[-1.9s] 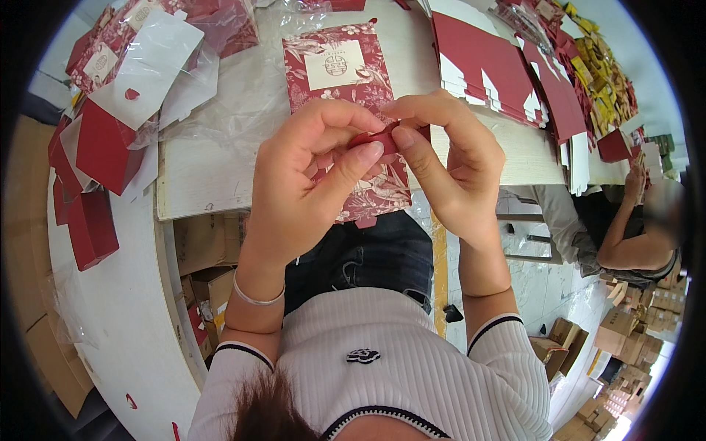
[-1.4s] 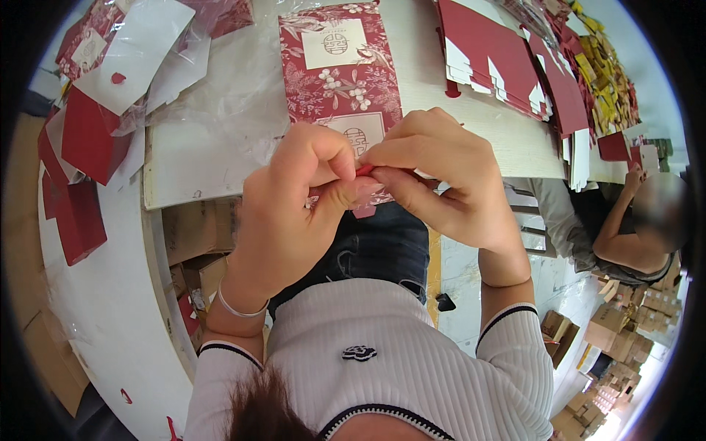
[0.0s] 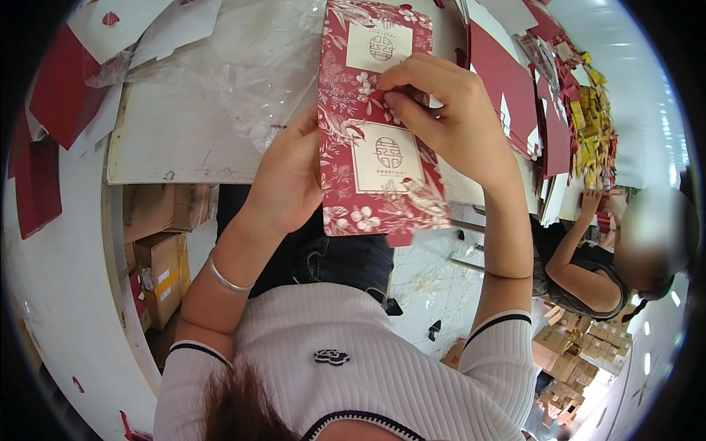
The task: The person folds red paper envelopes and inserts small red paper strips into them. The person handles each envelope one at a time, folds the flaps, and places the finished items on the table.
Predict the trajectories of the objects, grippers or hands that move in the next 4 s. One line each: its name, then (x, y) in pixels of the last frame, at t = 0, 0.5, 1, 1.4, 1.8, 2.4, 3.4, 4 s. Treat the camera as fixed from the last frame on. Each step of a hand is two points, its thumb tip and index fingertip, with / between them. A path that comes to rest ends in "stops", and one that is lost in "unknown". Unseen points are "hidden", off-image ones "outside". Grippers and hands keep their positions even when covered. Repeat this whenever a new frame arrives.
red floral paper gift box: (377, 119) (383, 113) (386, 114) (337, 154) (329, 160) (288, 176) (370, 80) (389, 132)
red ribbon handle strip: (381, 95) (419, 80) (423, 80) (423, 108) (365, 123) (408, 149) (398, 95) hidden
left hand: (334, 118)/(362, 106) (373, 99)/(373, 94) (380, 94)/(392, 93) (304, 93)/(326, 92) (287, 143)/(308, 143) (283, 184)/(281, 168) (300, 95)/(298, 44) (399, 93)/(392, 49)
right hand: (399, 97)/(392, 83) (402, 88)/(396, 83) (398, 93)/(391, 87) (394, 122)/(390, 108) (389, 141)/(380, 126) (373, 82)/(364, 43) (448, 54)/(437, 43) (406, 63)/(368, 33)

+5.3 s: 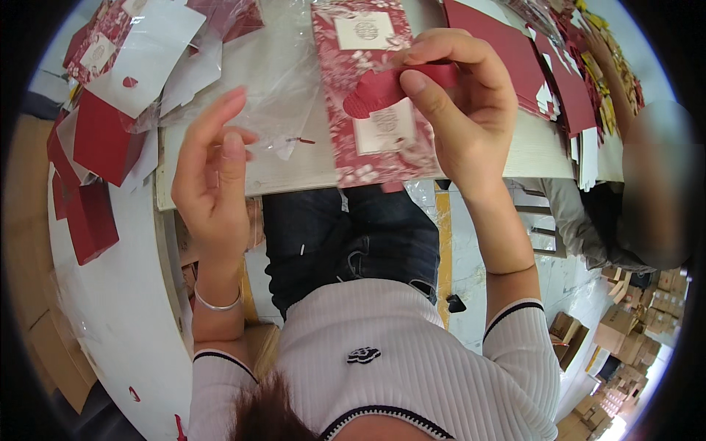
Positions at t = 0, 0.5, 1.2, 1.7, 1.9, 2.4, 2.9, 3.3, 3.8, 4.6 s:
red floral paper gift box: (370, 94) (370, 94) (370, 94) (370, 94) (360, 60) (364, 73) (359, 80) (364, 87) (299, 108) (281, 166)
red ribbon handle strip: (392, 86) (372, 107) (395, 122) (408, 60) (382, 79) (382, 81) (403, 61) (400, 56) (400, 103) (404, 191)
left hand: (256, 140)/(260, 107) (350, 121)/(362, 103) (383, 129)/(387, 110) (330, 116)/(324, 107) (348, 120)/(354, 121) (357, 104)/(366, 95) (363, 96)/(364, 96) (358, 92)/(370, 94) (334, 135)/(331, 111) (329, 180)/(329, 127)
right hand: (404, 79)/(414, 51) (390, 109)/(390, 88) (412, 138)/(400, 96) (413, 80)/(409, 61) (388, 86)/(385, 71) (404, 91)/(390, 72) (387, 71)/(381, 65) (384, 73)/(367, 64) (348, 84)/(328, 64) (393, 162)/(382, 104)

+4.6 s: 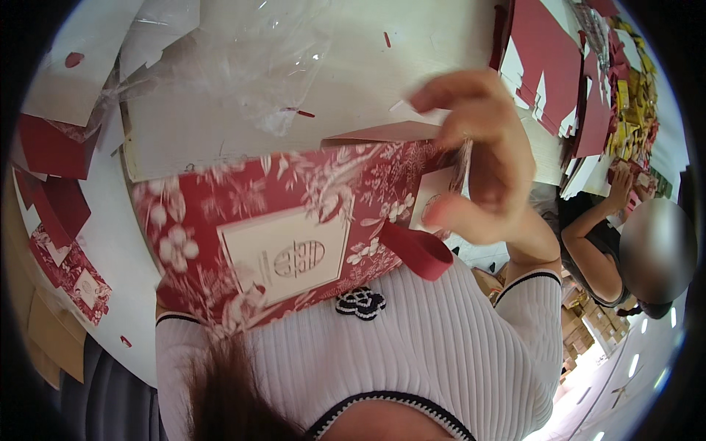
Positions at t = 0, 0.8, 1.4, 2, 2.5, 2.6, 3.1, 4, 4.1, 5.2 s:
red floral paper gift box: (303, 226) (422, 157) (479, 101) hidden hidden hidden hidden hidden hidden hidden
red ribbon handle strip: (417, 249) (398, 147) (457, 100) hidden hidden hidden hidden hidden hidden hidden
red floral paper gift box: hidden hidden (544, 52) (544, 52) (544, 52) (544, 52) (646, 107) (385, 70) (376, 52) (527, 19)
left hand: (340, 199)/(353, 149) (402, 93)/(431, 40) (405, 54)/(394, 42) outside (403, 80)/(414, 67) (413, 89)/(425, 76) unknown
right hand: (421, 247)/(425, 147) (487, 145)/(478, 151) (557, 206)/(515, 91) unknown

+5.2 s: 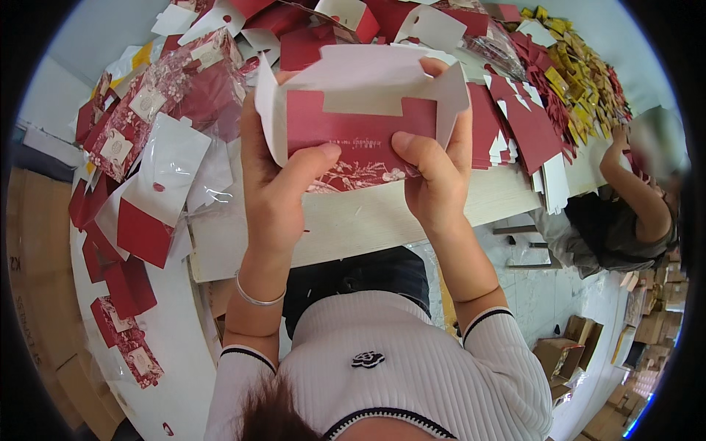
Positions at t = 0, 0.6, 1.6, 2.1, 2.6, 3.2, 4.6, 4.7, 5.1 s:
red floral paper gift box: (362, 121) (332, 141) (364, 177) (356, 166) (354, 161) (351, 167) (339, 172) (340, 174) (333, 168)
left hand: (322, 144)/(288, 79) (270, 175)/(290, 134) (334, 214)/(320, 172) (326, 200)/(322, 168) (338, 177)/(330, 141) (306, 182)/(293, 125) (300, 186)/(301, 164) (291, 197)/(303, 163) (329, 189)/(307, 138)
right hand: (404, 139)/(420, 61) (364, 196)/(372, 127) (369, 229)/(361, 219) (361, 207)/(365, 200) (369, 184)/(379, 162) (380, 153)/(388, 104) (377, 158)/(367, 141) (383, 158)/(371, 143) (370, 182)/(360, 161)

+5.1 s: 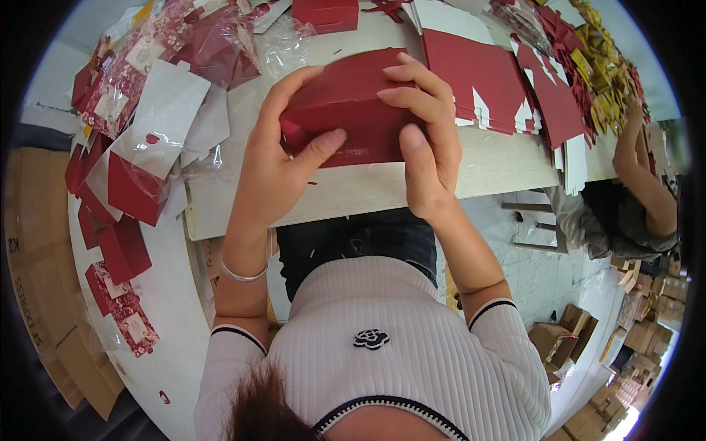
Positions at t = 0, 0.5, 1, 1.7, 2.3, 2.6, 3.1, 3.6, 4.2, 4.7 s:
red floral paper gift box: (351, 108) (356, 78) (356, 97) (381, 137) (389, 134) (372, 138) (364, 129) (374, 127) stops
red ribbon handle strip: hidden hidden hidden hidden hidden (385, 2) (382, 8) (442, 17) (391, 157) (390, 138)
left hand: (344, 133)/(321, 74) (306, 110)/(286, 59) (326, 117)/(326, 77) (353, 175)/(326, 118) (362, 182)/(337, 117) (354, 185)/(329, 124) (341, 168)/(312, 113) (295, 132)/(304, 92) (372, 111)/(379, 104) (379, 140)/(386, 143)
right hand: (394, 127)/(385, 100) (387, 111)/(389, 96) (387, 136)/(389, 124) (399, 150)/(394, 146) (388, 148)/(377, 138) (384, 148)/(379, 145) (403, 15)/(397, 10) outside (390, 163)/(388, 155) (393, 142)/(400, 131)

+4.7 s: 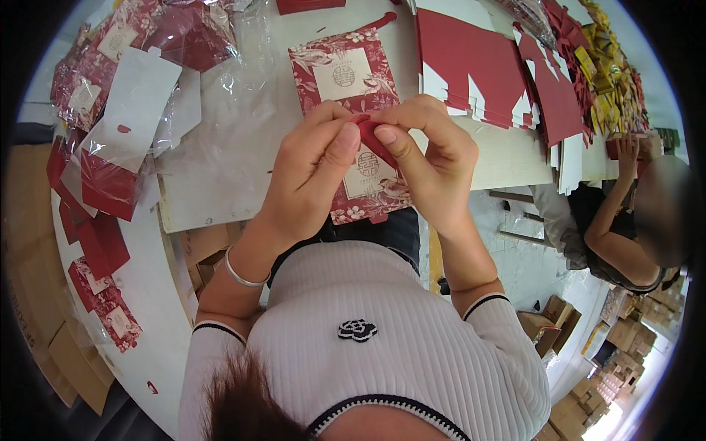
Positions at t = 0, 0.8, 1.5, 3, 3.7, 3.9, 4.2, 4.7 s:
red floral paper gift box: (353, 116) (353, 116) (349, 127) (349, 154) (350, 158) (358, 157) (355, 154) (346, 150)
red ribbon handle strip: (370, 130) (427, 145) (358, 135) (382, 132) (378, 120) (371, 118) (372, 115) (356, 120)
left hand: (356, 133)/(365, 135) (346, 165)/(353, 158) (356, 162)/(354, 142) (328, 148)/(349, 147) (340, 159)/(353, 156) (350, 158)/(368, 156) (352, 163)/(364, 155) (317, 172)/(312, 148)
right hand: (372, 136)/(381, 124) (431, 138)/(419, 134) (378, 150)/(366, 132) (364, 139)/(360, 133) (357, 137)/(349, 129) (355, 139)/(348, 127) (358, 137)/(347, 123) (347, 111)/(329, 102)

